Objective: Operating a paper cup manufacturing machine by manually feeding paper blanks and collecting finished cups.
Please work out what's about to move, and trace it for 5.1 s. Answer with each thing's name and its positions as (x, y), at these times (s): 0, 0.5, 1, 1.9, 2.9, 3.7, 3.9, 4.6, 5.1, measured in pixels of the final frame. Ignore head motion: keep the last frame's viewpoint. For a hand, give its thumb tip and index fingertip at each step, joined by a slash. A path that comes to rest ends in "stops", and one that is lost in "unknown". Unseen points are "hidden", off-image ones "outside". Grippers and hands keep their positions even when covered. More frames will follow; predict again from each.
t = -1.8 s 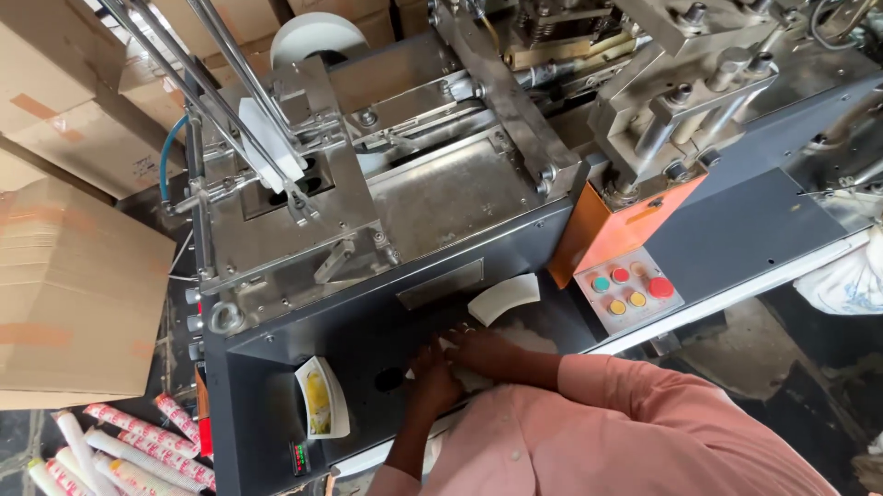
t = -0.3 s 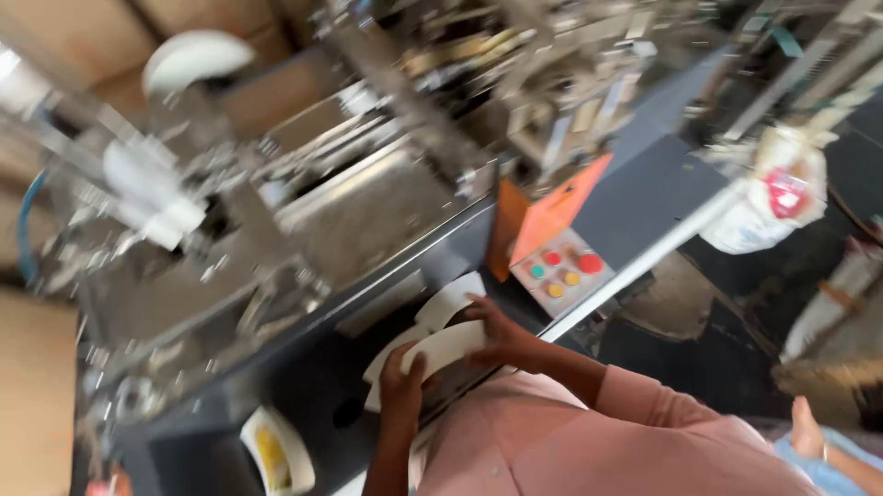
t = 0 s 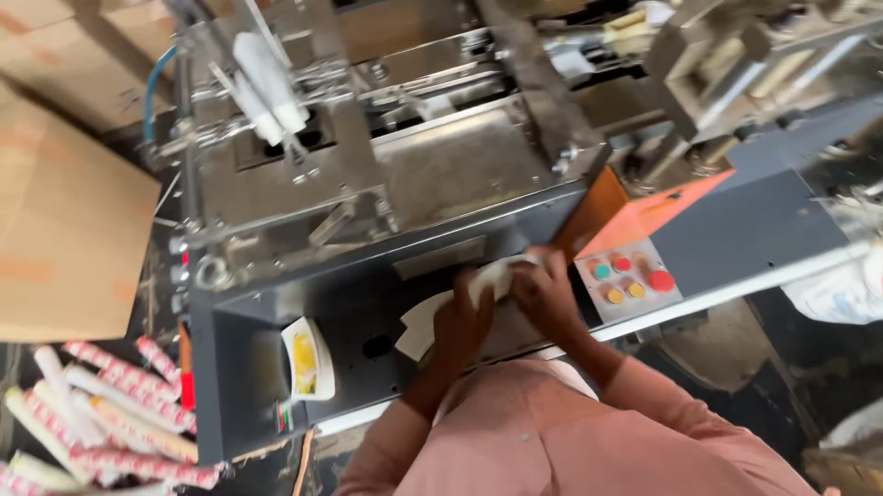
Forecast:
thin bunch of white paper blanks: hidden (432, 327) (432, 330) (473, 220) hidden hidden hidden hidden hidden
thin bunch of white paper blanks: hidden hidden hidden hidden hidden (483, 349) (482, 351) (490, 246) (487, 205)
thin bunch of white paper blanks: (422, 325) (422, 325) (422, 325) (422, 325) (463, 315) hidden hidden (497, 351) (497, 351)
left hand: (492, 292)/(467, 270) (427, 359)/(407, 324) (428, 355)/(411, 326) (456, 237)/(454, 209) (457, 316)/(440, 288) (479, 373)/(470, 335) (477, 373)/(468, 341) (483, 273)/(474, 225) (475, 229)/(470, 203)
right hand: (514, 280)/(512, 260) (447, 349)/(426, 321) (442, 338)/(434, 335) (500, 232)/(476, 196) (510, 292)/(509, 265) (504, 356)/(489, 350) (501, 358)/(483, 347) (521, 252)/(492, 216) (517, 205)/(501, 178)

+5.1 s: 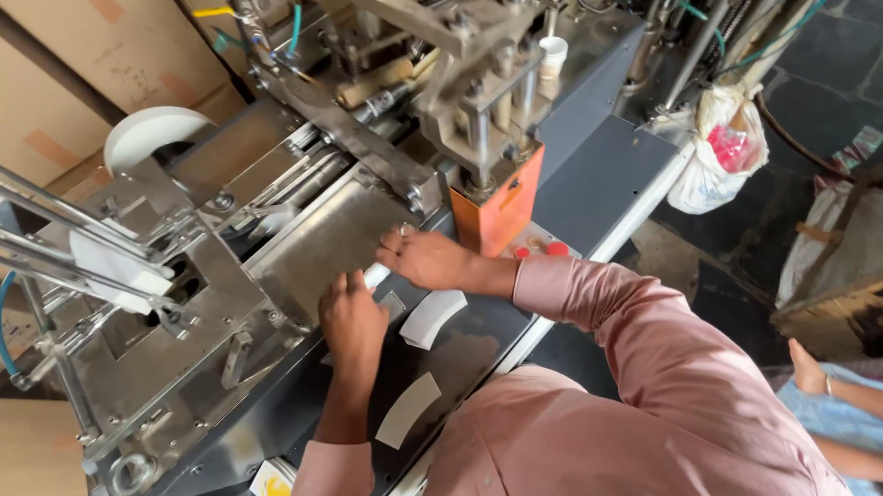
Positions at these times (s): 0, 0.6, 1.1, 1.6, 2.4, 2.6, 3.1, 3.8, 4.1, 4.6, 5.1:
thin bunch of white paper blanks: (375, 276) (445, 352) hidden hidden hidden hidden hidden hidden hidden hidden hidden
thin bunch of white paper blanks: (407, 409) (407, 409) (424, 394) (408, 393) (328, 332) (321, 336) (315, 336) (363, 302) (396, 334) hidden hidden
left hand: (374, 302)/(360, 280) (431, 363)/(427, 360) (416, 410)/(379, 390) (417, 405)/(392, 377) (372, 331)/(341, 290) (361, 328)/(340, 295) (366, 332)/(342, 295) (360, 315)/(353, 299) (400, 341)/(380, 324) (419, 345)/(393, 344) (417, 351)/(403, 358)
right hand: (401, 265)/(376, 248) (454, 350)/(443, 328) (443, 407)/(422, 377) (437, 371)/(408, 362) (397, 300)/(361, 276) (394, 306)/(355, 277) (403, 331)/(359, 279) (392, 292)/(367, 277) (425, 326)/(401, 316) (433, 330)/(421, 308) (443, 316)/(464, 288)

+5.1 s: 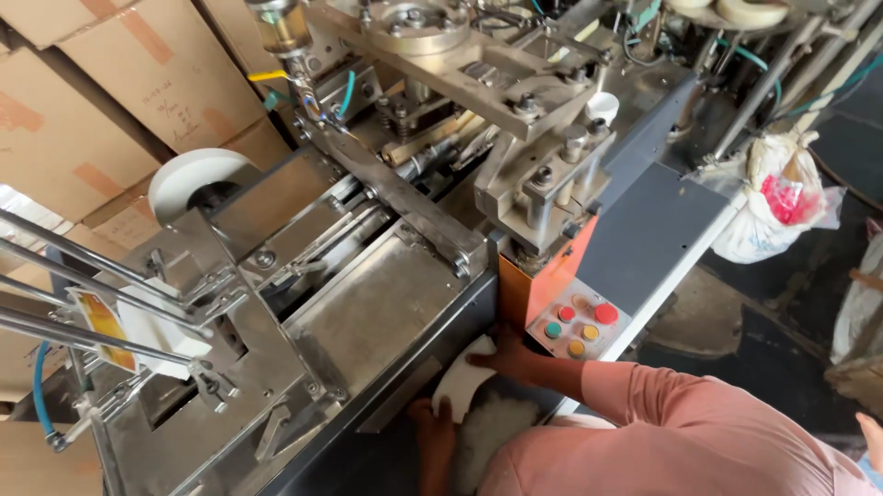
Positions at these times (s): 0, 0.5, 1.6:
thick stack of white paper blanks: (462, 378) (453, 403) (462, 408)
left hand: (443, 395)/(429, 402) (458, 432)/(422, 390) (471, 427)/(421, 392)
right hand: (469, 360)/(491, 329) (472, 418)/(445, 365) (480, 425)/(440, 372)

